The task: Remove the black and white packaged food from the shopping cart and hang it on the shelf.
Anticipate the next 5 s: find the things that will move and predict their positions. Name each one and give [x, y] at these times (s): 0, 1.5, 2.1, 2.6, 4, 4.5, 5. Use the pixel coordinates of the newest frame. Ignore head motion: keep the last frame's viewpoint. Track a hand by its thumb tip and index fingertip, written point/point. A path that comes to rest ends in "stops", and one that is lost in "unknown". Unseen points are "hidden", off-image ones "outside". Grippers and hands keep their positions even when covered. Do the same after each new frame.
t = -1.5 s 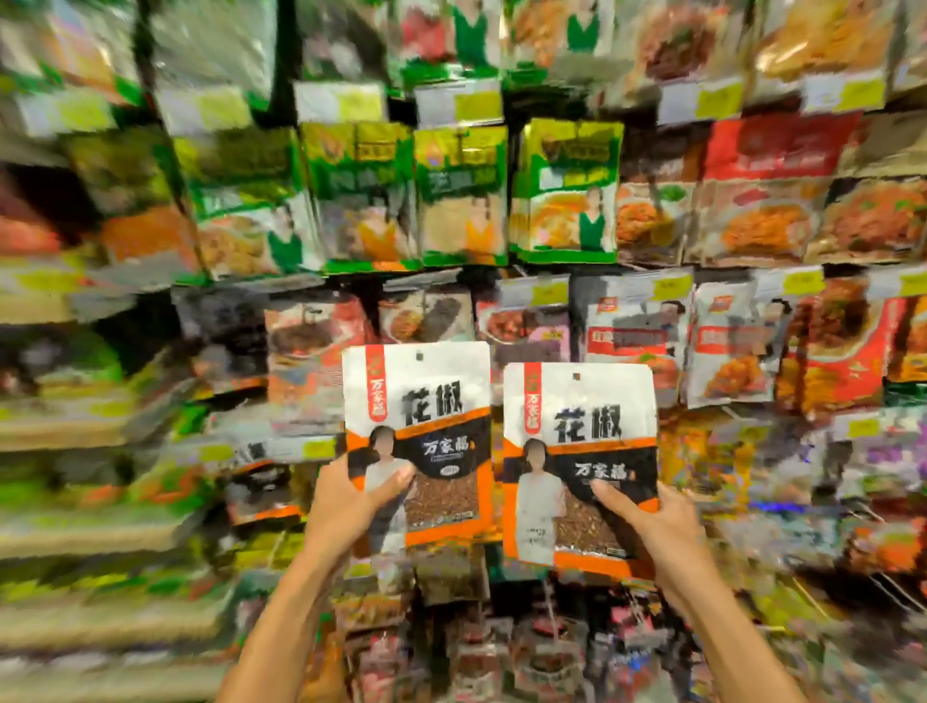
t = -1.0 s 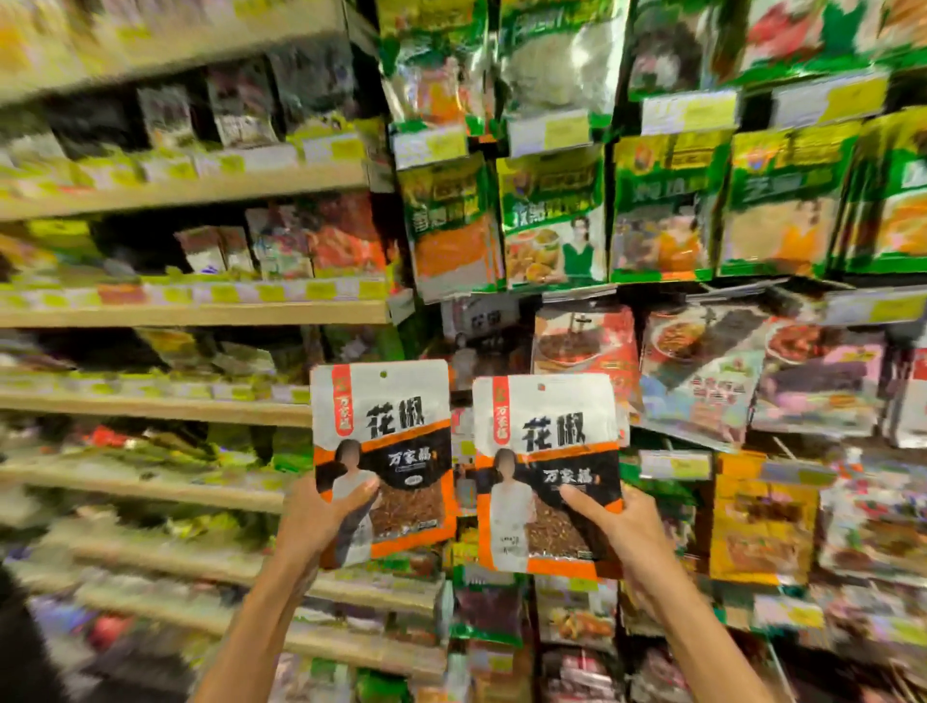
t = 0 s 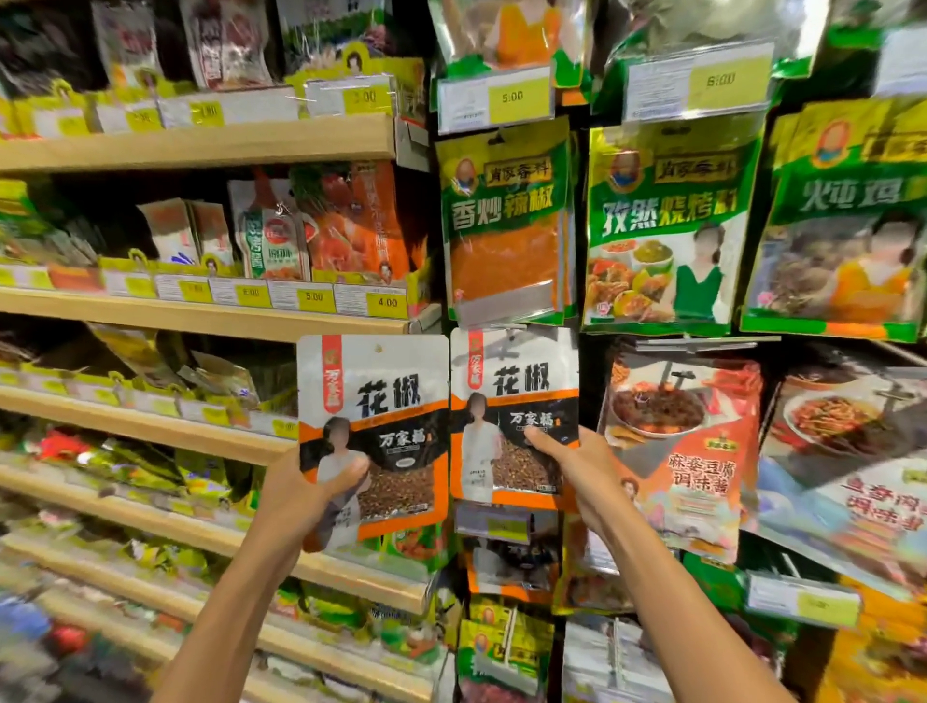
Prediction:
black and white peppercorn packet: [514, 417] [506, 352] hidden hidden hidden hidden hidden
black and white peppercorn packet: [374, 438] [488, 460] [506, 420] [507, 424] [527, 364] stops
left hand: [366, 455]/[351, 465] [428, 409]/[428, 403] [387, 331]/[383, 314] [385, 334]/[381, 314] [454, 410]/[459, 388] outside unknown
right hand: [524, 429]/[527, 425] [512, 465]/[514, 466] [531, 421]/[531, 425] [530, 423]/[530, 428] [576, 452]/[576, 444] outside unknown

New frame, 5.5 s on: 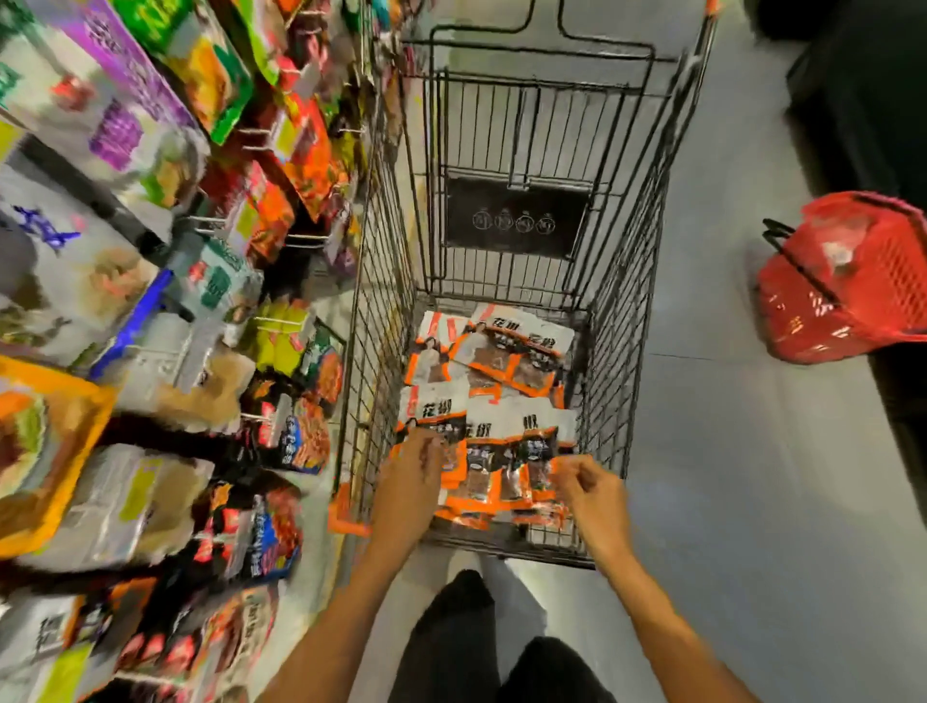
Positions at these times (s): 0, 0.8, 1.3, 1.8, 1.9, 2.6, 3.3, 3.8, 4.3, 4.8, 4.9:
black and white peppercorn packet: [433, 428] [435, 435] [451, 439] [448, 410] [444, 396] outside hidden hidden hidden hidden hidden
black and white peppercorn packet: [497, 449] [496, 449] [526, 447] [540, 419] [546, 400] [378, 553] hidden hidden hidden hidden hidden
left hand: [437, 441]/[443, 438] [432, 441]/[412, 432] [455, 451]/[417, 429] [448, 421]/[428, 410] [444, 411]/[422, 398] outside unknown
right hand: [562, 472]/[551, 471] [493, 459]/[501, 462] [515, 454]/[530, 456] [536, 426]/[545, 430] [543, 412]/[550, 417] [417, 508]/[435, 507] unknown

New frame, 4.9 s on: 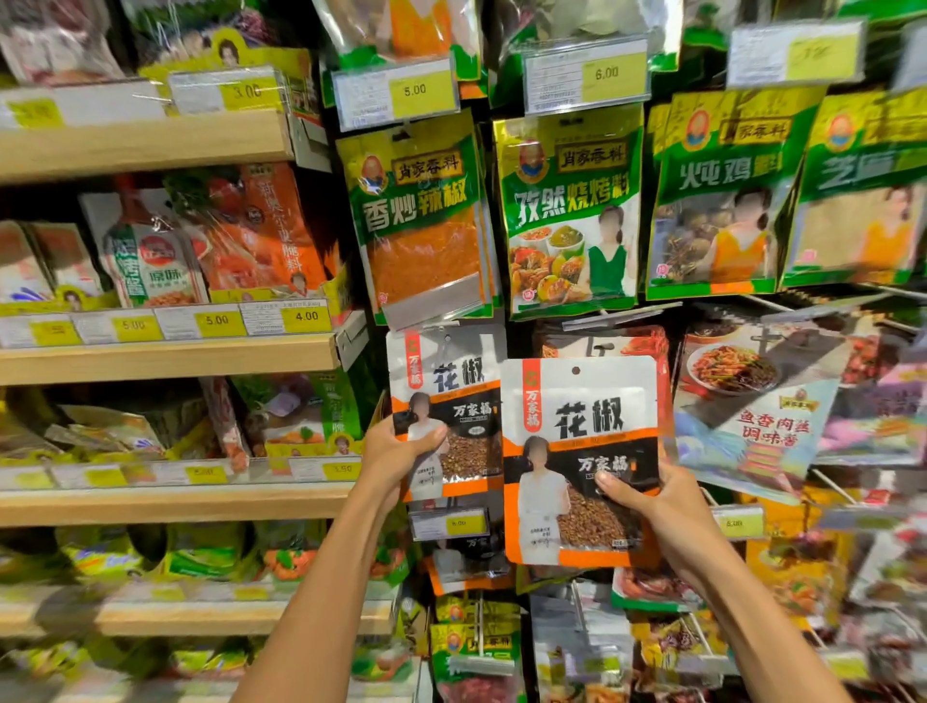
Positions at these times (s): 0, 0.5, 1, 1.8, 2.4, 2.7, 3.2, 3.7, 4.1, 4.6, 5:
black and white peppercorn packet: [448, 412] [438, 376] hidden hidden hidden hidden hidden hidden hidden hidden hidden
black and white peppercorn packet: [581, 462] [526, 467] [453, 417] [453, 400] [452, 381] [464, 358] stops
left hand: [445, 428]/[429, 414] [396, 419]/[383, 398] [299, 351]/[288, 330] [297, 352]/[287, 331] [303, 361]/[291, 335] [421, 444]/[424, 425] outside outside outside outside outside
right hand: [596, 478]/[592, 467] [542, 479]/[543, 474] [467, 423]/[468, 413] [468, 400]/[469, 396] [480, 398]/[493, 405] [544, 489]/[539, 490] outside outside outside outside outside

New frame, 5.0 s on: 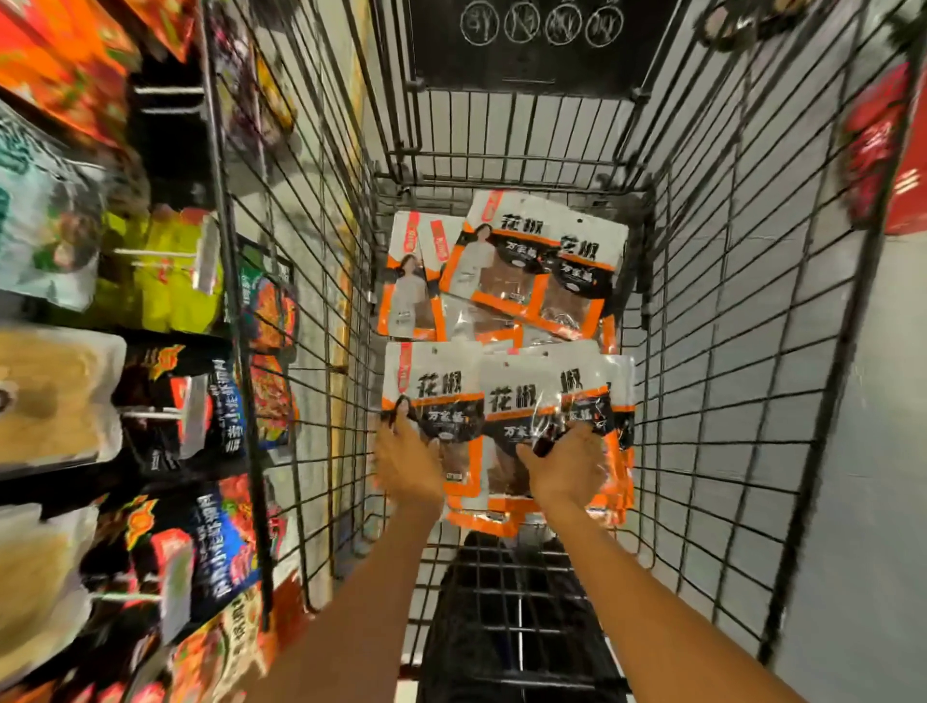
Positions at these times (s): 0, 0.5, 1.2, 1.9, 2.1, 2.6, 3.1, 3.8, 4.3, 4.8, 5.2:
black and white peppercorn packet: [521, 428] [540, 429] [616, 427] hidden hidden hidden hidden hidden hidden hidden hidden
black and white peppercorn packet: [433, 417] [452, 418] [447, 388] hidden hidden hidden hidden hidden hidden hidden hidden
left hand: [431, 436]/[400, 399] [456, 441]/[385, 414] [447, 415]/[414, 398] unknown
right hand: [521, 443]/[581, 425] [527, 446]/[577, 434] [607, 433]/[613, 441] unknown

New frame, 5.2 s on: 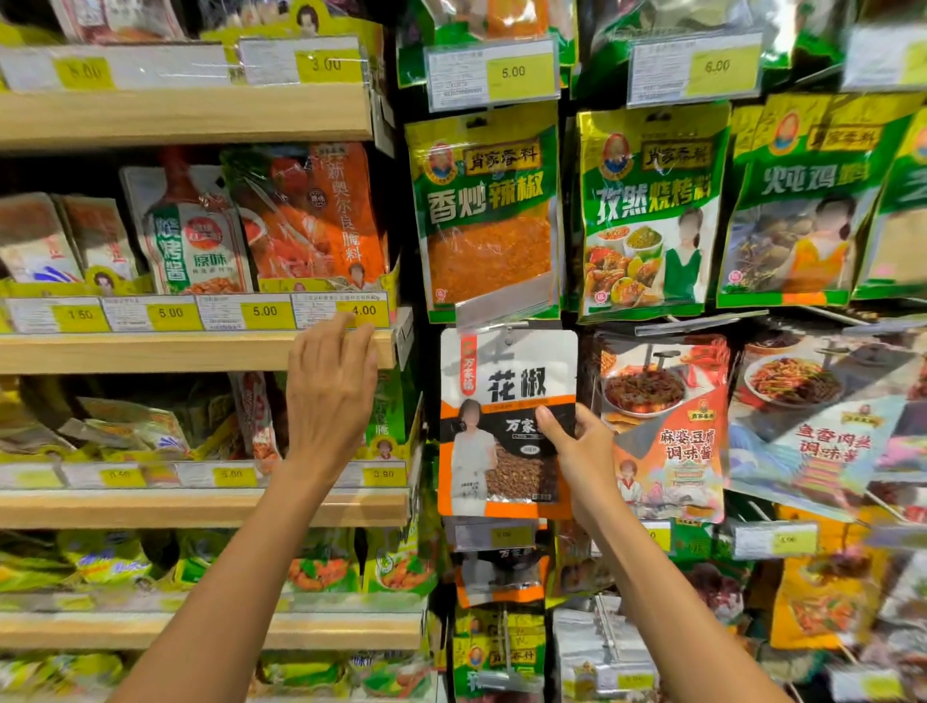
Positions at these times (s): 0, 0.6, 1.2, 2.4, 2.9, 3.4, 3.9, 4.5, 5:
black and white peppercorn packet: [507, 423] [505, 396] [499, 385] hidden hidden hidden hidden hidden hidden
left hand: [366, 345]/[360, 325] [365, 346]/[359, 327] [404, 379]/[402, 354] outside outside outside outside outside outside
right hand: [538, 408]/[535, 412] [529, 376]/[539, 393] [554, 416]/[562, 401] unknown

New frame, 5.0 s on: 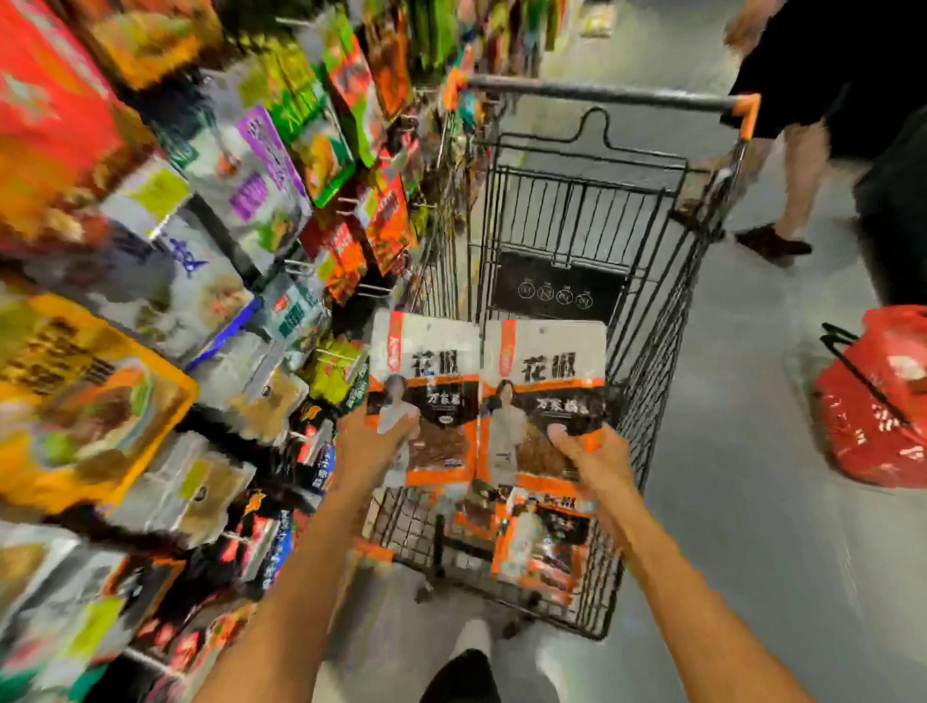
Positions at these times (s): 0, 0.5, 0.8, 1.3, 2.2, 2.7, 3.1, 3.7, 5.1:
black and white peppercorn packet: [543, 407] [280, 477] hidden hidden hidden hidden hidden hidden hidden
black and white peppercorn packet: [424, 400] outside hidden hidden hidden hidden hidden hidden hidden
left hand: [413, 411]/[367, 395] outside unknown
right hand: [549, 430]/[559, 429] [310, 531]/[355, 568] unknown

